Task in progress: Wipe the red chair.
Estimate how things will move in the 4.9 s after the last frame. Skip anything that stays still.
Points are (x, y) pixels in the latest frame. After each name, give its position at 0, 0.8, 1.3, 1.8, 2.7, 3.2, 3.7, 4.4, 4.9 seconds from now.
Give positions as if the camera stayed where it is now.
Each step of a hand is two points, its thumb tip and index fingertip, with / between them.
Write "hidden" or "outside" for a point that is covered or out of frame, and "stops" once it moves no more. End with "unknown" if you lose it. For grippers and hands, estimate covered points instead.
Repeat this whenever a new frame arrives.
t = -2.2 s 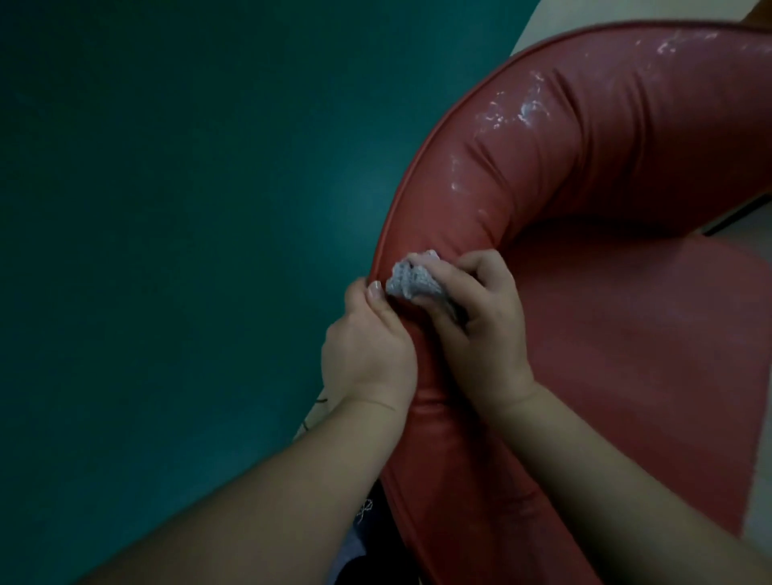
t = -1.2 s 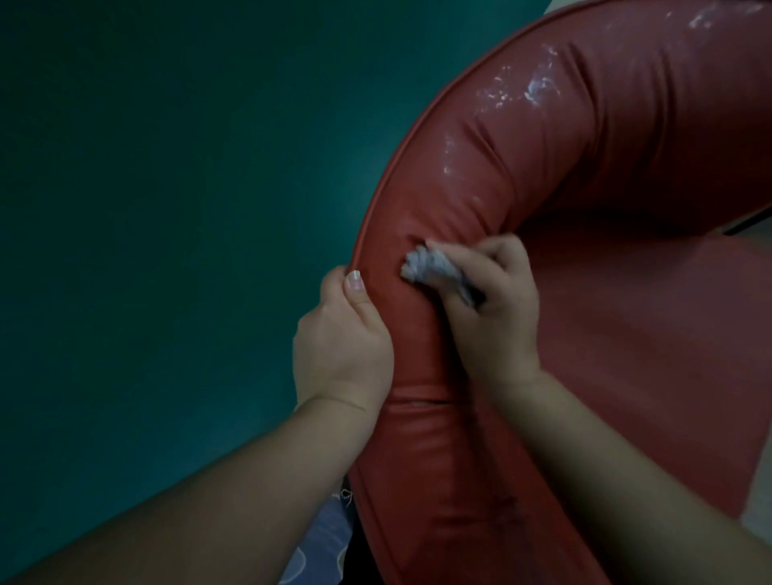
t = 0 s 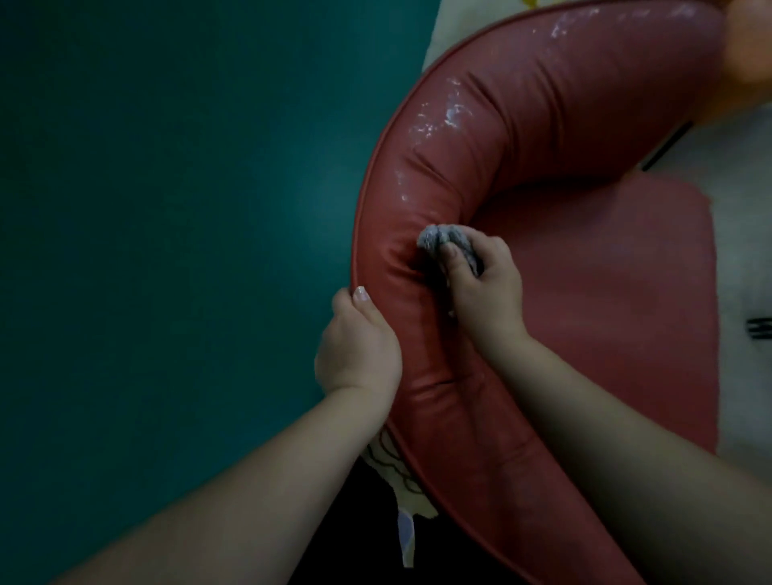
small gray cleaning cloth: (449, 242) (431, 204) (418, 138) (404, 120) (421, 117) (437, 110) (438, 101) (474, 70) (487, 106)
left hand: (353, 286)/(355, 295) (357, 175)/(363, 184) (360, 172)/(362, 172) (358, 172)/(363, 181) (359, 174)/(365, 179) (398, 101)/(395, 130) (400, 111)/(395, 131) (399, 112)/(394, 137) (397, 116)/(394, 134)
right hand: (446, 246)/(447, 227) (418, 209)/(432, 180) (412, 142)/(425, 108) (410, 125)/(401, 95) (436, 125)/(429, 97) (452, 127)/(446, 88) (447, 110)/(444, 85) (483, 78)/(488, 59) (483, 108)/(492, 95)

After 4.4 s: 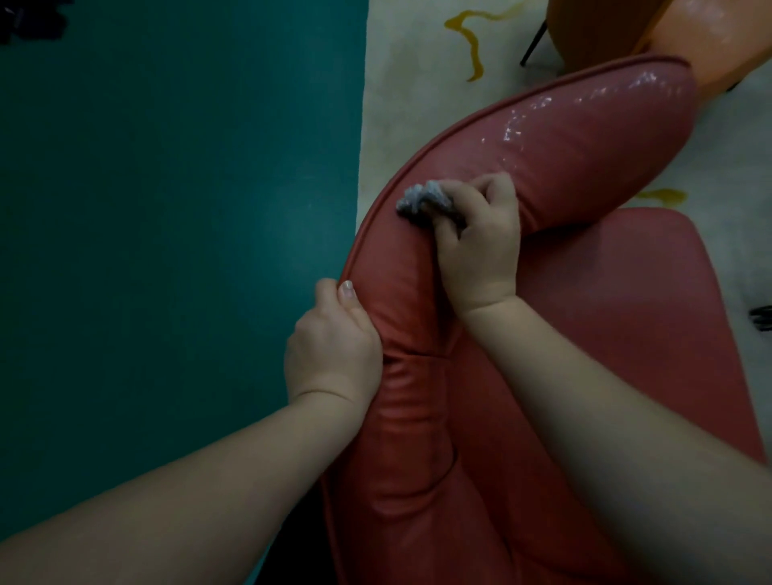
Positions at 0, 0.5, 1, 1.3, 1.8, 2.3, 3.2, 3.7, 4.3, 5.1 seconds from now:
small gray cleaning cloth: (427, 200) (451, 240) (481, 238) (467, 201) (492, 151) (499, 106) (512, 119) (560, 85) (590, 87) (631, 72)
left hand: (346, 282)/(346, 299) (345, 283)/(346, 291) (349, 278)/(353, 298) (406, 164)/(398, 193) (413, 137)/(413, 173) (403, 142)/(405, 172) (423, 141)/(418, 168) (498, 85)/(493, 118) (500, 88)/(491, 121) (572, 75)/(548, 98)
right hand: (440, 208)/(440, 185) (447, 243)/(454, 226) (476, 241)/(489, 231) (464, 203)/(479, 183) (495, 157)/(507, 136) (501, 109)/(508, 91) (504, 117)/(521, 103) (551, 86)/(572, 66) (582, 85)/(604, 67) (628, 70)/(652, 53)

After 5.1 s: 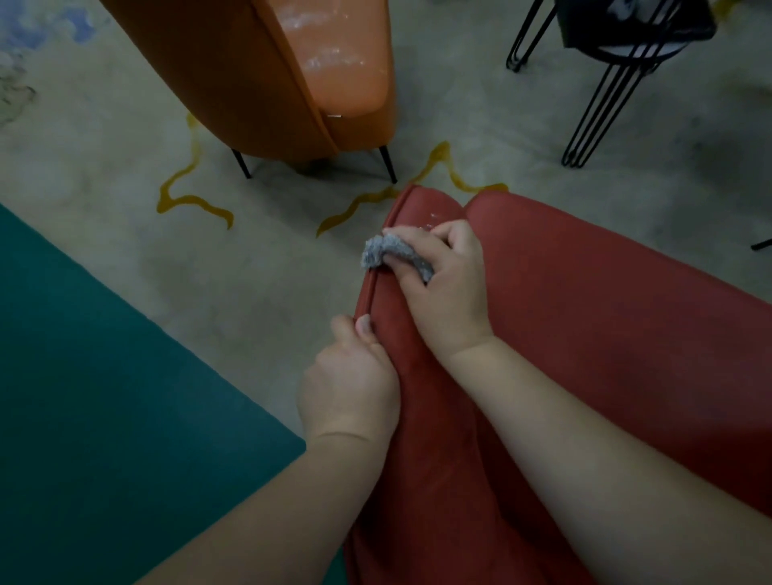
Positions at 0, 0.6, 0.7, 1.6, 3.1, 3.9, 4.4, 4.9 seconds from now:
small gray cleaning cloth: (393, 252) (450, 171) (441, 181) (418, 200) (527, 511) (127, 372) (192, 205) (292, 25)
left hand: (362, 314)/(361, 335) (364, 320)/(361, 337) (363, 321)/(361, 338) (355, 319)/(365, 345) (310, 393)/(305, 390) outside outside/(25, 222) (113, 92)/(134, 70)
right hand: (390, 254)/(391, 226) (447, 171)/(454, 157) (435, 184)/(438, 165) (417, 205)/(417, 173) (522, 523)/(516, 469) (108, 383)/(127, 353) (173, 204)/(206, 186) (287, 27)/(286, 32)

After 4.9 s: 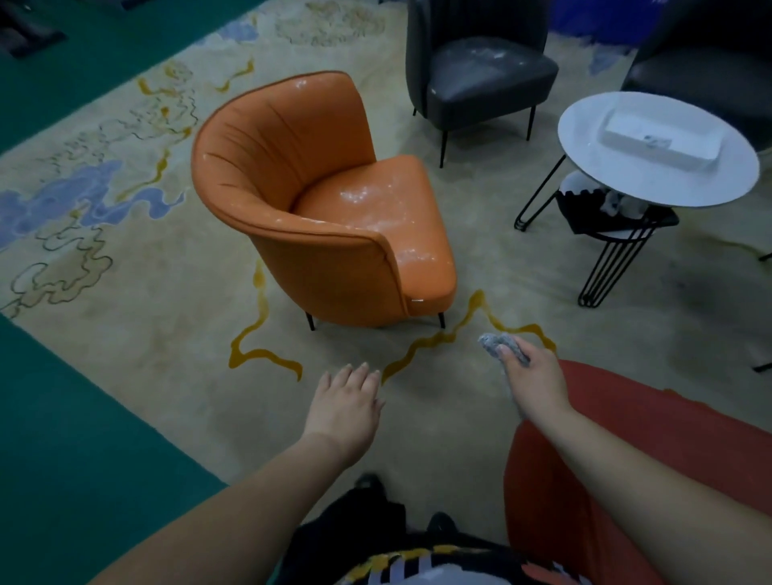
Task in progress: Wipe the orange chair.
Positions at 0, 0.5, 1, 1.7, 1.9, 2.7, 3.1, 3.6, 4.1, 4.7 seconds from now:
small gray cleaning cloth: (503, 346) (524, 253) (564, 194) (523, 105) (499, 93) (383, 94) (393, 120) (390, 144) (380, 167) (372, 196)
left hand: (381, 393)/(377, 364) (408, 275)/(409, 258) (463, 212)/(458, 202) (446, 161)/(434, 161) (436, 144)/(425, 145) (396, 145)/(379, 155) (390, 125)/(383, 135) (384, 149)/(380, 146) (372, 176)/(364, 184) (373, 201)/(370, 204)
right hand: (503, 350)/(495, 346) (520, 253)/(521, 249) (563, 193)/(560, 194) (523, 105)/(514, 106) (500, 91)/(495, 93) (384, 92)/(381, 99) (388, 120)/(376, 120) (382, 137)/(378, 142) (384, 156)/(378, 167) (373, 188)/(367, 196)

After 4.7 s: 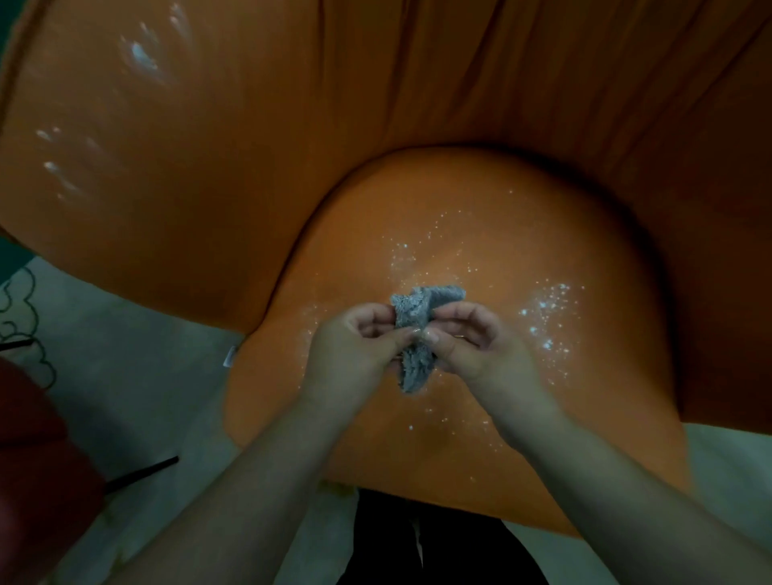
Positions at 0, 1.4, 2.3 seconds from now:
small gray cleaning cloth: (419, 330) (424, 354) (420, 340)
left hand: (415, 332)/(404, 317) (415, 338)/(401, 316) (356, 357)/(379, 311)
right hand: (421, 336)/(431, 316) (423, 337)/(454, 320) (430, 309)/(415, 311)

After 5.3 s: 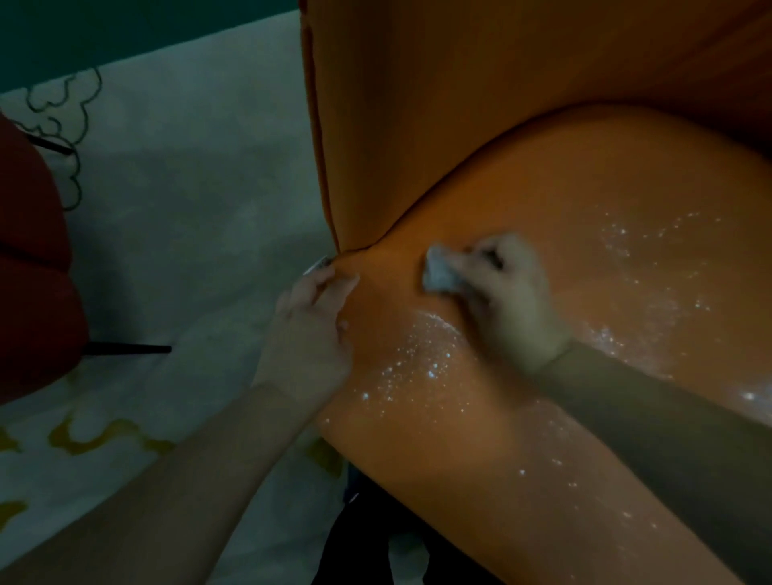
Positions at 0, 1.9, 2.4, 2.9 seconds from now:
small gray cleaning cloth: hidden (381, 366) (300, 377) (351, 377)

